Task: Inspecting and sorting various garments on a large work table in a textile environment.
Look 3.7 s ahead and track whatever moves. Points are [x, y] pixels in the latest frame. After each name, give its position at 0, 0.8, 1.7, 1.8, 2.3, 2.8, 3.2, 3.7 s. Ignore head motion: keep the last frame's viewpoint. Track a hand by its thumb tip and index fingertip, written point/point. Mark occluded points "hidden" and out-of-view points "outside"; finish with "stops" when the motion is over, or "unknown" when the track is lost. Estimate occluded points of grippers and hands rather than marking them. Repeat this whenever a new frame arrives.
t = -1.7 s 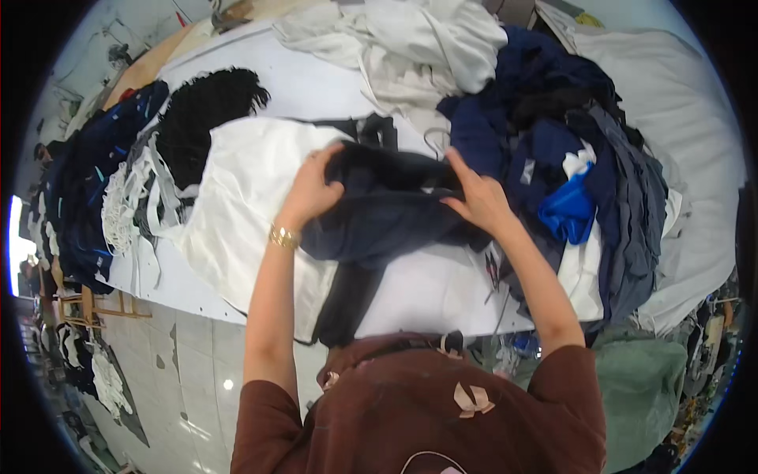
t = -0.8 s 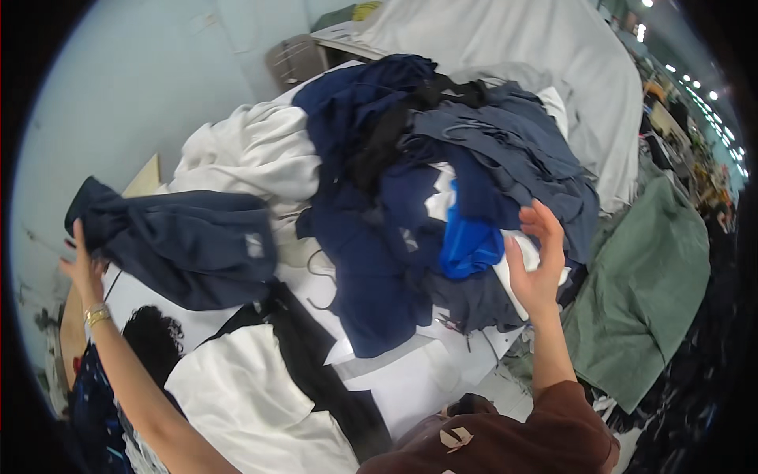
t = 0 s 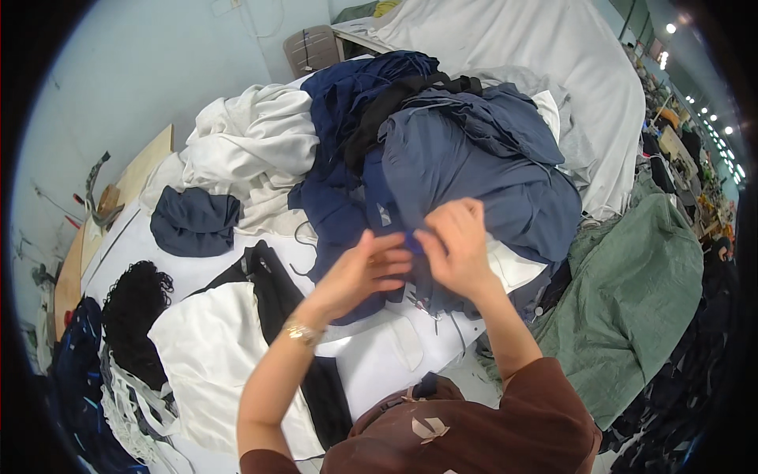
slate-blue drawstring shorts: [474, 184] [258, 283] [318, 354] [319, 357] [303, 340] [316, 356] [321, 353] [322, 357]
left hand: [366, 228]/[398, 242] [137, 352]/[125, 331] [296, 389]/[255, 367] [299, 392]/[254, 366] [314, 402]/[261, 357] [322, 402]/[262, 357] [323, 399]/[266, 352] [285, 392]/[263, 384]
right hand: [423, 235]/[431, 225] [405, 171]/[387, 175] [335, 321]/[332, 316] [335, 319]/[334, 312] [308, 367]/[302, 364] [334, 339]/[312, 311] [333, 286]/[336, 281] [367, 306]/[357, 313]

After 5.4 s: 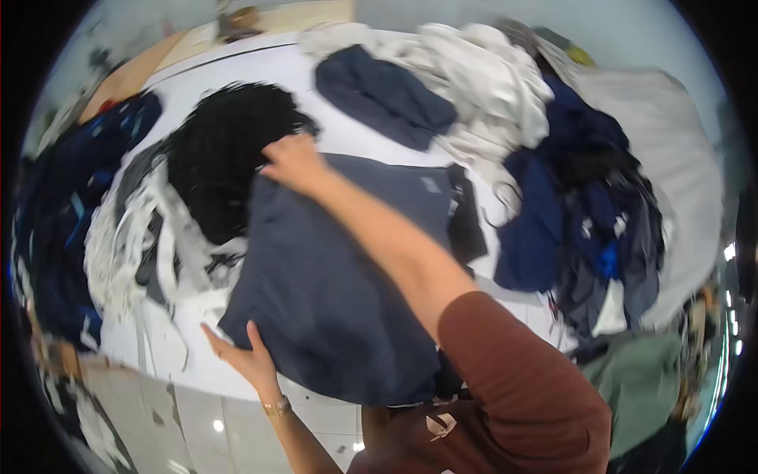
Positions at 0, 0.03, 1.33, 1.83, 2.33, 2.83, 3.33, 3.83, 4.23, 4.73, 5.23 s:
slate-blue drawstring shorts: [338, 284] [335, 277] [386, 289] stops
slate-blue drawstring shorts: [640, 249] [640, 249] [685, 250] [674, 286] [485, 311] [488, 312] [504, 328] [497, 317] [484, 317] [618, 339] [426, 328]
left hand: [254, 319]/[209, 316] [256, 319]/[211, 315] [491, 284]/[493, 266] [554, 301]/[557, 277] [425, 327]/[427, 308] [437, 329]/[426, 295] [448, 345]/[431, 297] [453, 339]/[450, 292] [431, 339]/[439, 321] [516, 382]/[508, 400] [319, 373]/[249, 369]
right hand: [275, 167]/[282, 147] [272, 179]/[279, 160] [697, 186]/[696, 178] [709, 190]/[701, 178] [493, 303]/[495, 312] [498, 309]/[498, 315] [495, 295]/[486, 293] [476, 312]/[469, 315] [503, 262]/[491, 255] [657, 197]/[671, 182] [419, 79]/[404, 64]

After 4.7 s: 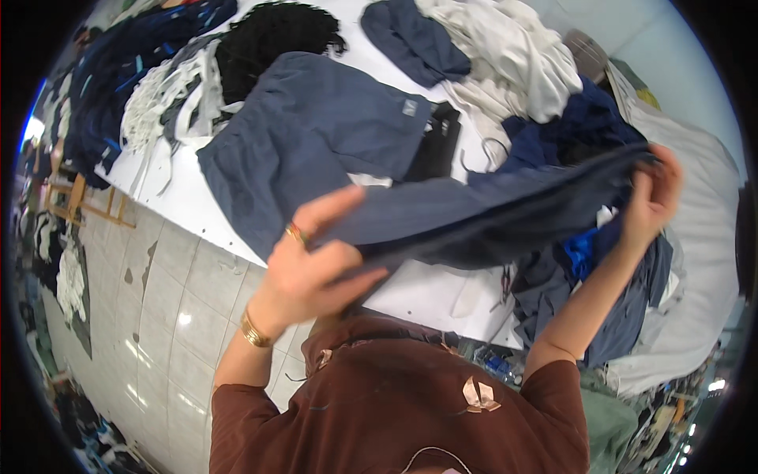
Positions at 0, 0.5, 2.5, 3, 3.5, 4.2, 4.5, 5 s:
slate-blue drawstring shorts: [480, 219] [313, 145] [304, 152] stops
slate-blue drawstring shorts: [622, 302] [622, 302] hidden [618, 244] [471, 229] stops
left hand: [369, 267]/[337, 264] [223, 182]/[183, 158] [461, 192]/[457, 128] [476, 225]/[470, 209] [434, 272]/[437, 264] [420, 273]/[421, 237] [418, 258]/[419, 209] [427, 256]/[438, 203]
right hand: [638, 160]/[656, 143] outside unknown

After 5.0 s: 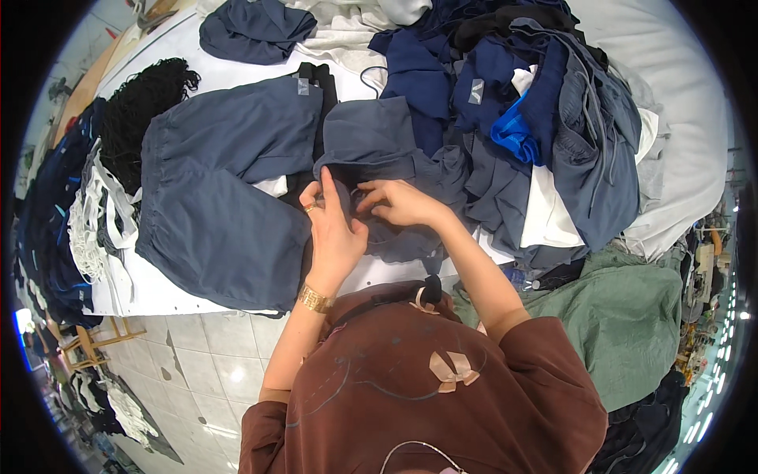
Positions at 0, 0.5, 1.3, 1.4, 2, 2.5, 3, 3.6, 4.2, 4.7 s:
slate-blue drawstring shorts: [385, 172] [382, 190] [401, 168] [401, 167] [399, 161] [427, 6] [185, 188] [225, 197] [192, 176] [192, 176]
slate-blue drawstring shorts: [596, 148] [596, 148] [596, 148] [596, 148] [596, 148] [596, 148] [596, 148] [596, 148] [608, 141] [531, 115]
left hand: [350, 222]/[321, 169] [320, 195]/[300, 152] [333, 163]/[328, 116] [332, 153]/[328, 109] [275, 137]/[285, 138] [217, 268]/[162, 249] [176, 259]/[139, 245] [160, 258]/[142, 252] [183, 209]/[163, 200] [309, 54]/[382, 57]
right hand: [375, 209]/[362, 205] [443, 139]/[448, 134] [470, 137]/[460, 116] [471, 134]/[461, 114] [506, 115]/[519, 112] unknown

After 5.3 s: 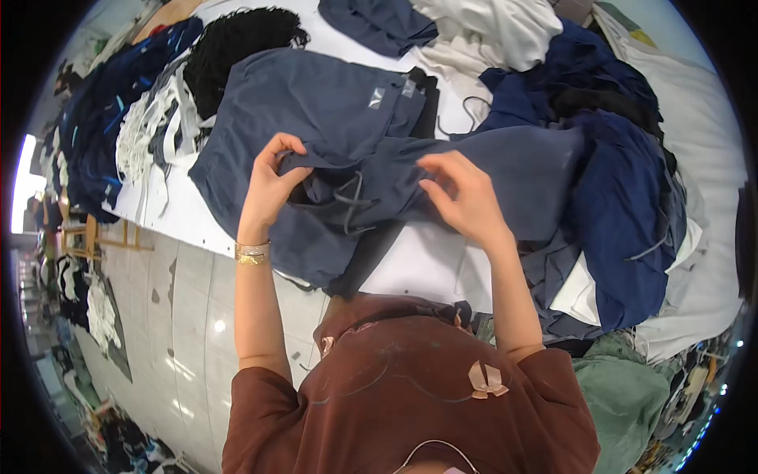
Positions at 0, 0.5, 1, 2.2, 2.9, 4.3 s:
slate-blue drawstring shorts: [409, 178] [371, 191] [366, 183] [359, 209] [356, 207] [374, 220]
left hand: [307, 166]/[302, 151] [272, 190]/[285, 180] [293, 206]/[278, 167] [299, 250]/[279, 201] [297, 240]/[274, 190] [280, 253]/[289, 208]
right hand: [420, 189]/[420, 177] [381, 204]/[376, 194] [318, 200]/[314, 198] [394, 228]/[370, 215] [399, 241]/[387, 221] [428, 302]/[428, 292]

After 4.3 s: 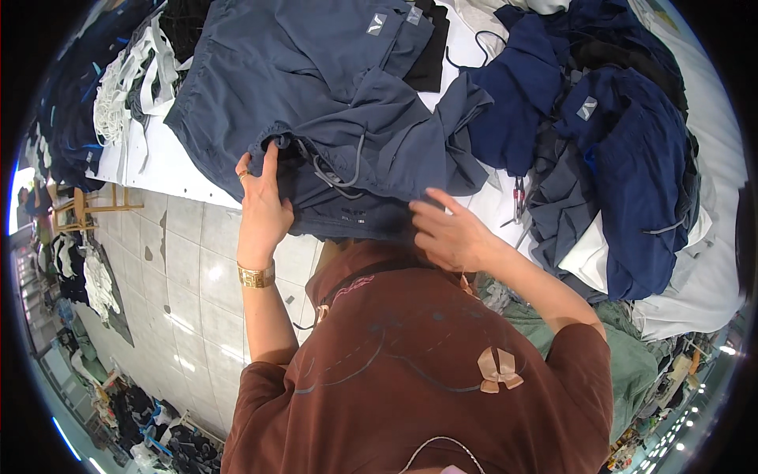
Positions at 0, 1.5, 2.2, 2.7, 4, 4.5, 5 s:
slate-blue drawstring shorts: [373, 154] outside [389, 108] [394, 98] [284, 74] [284, 78] [300, 70]

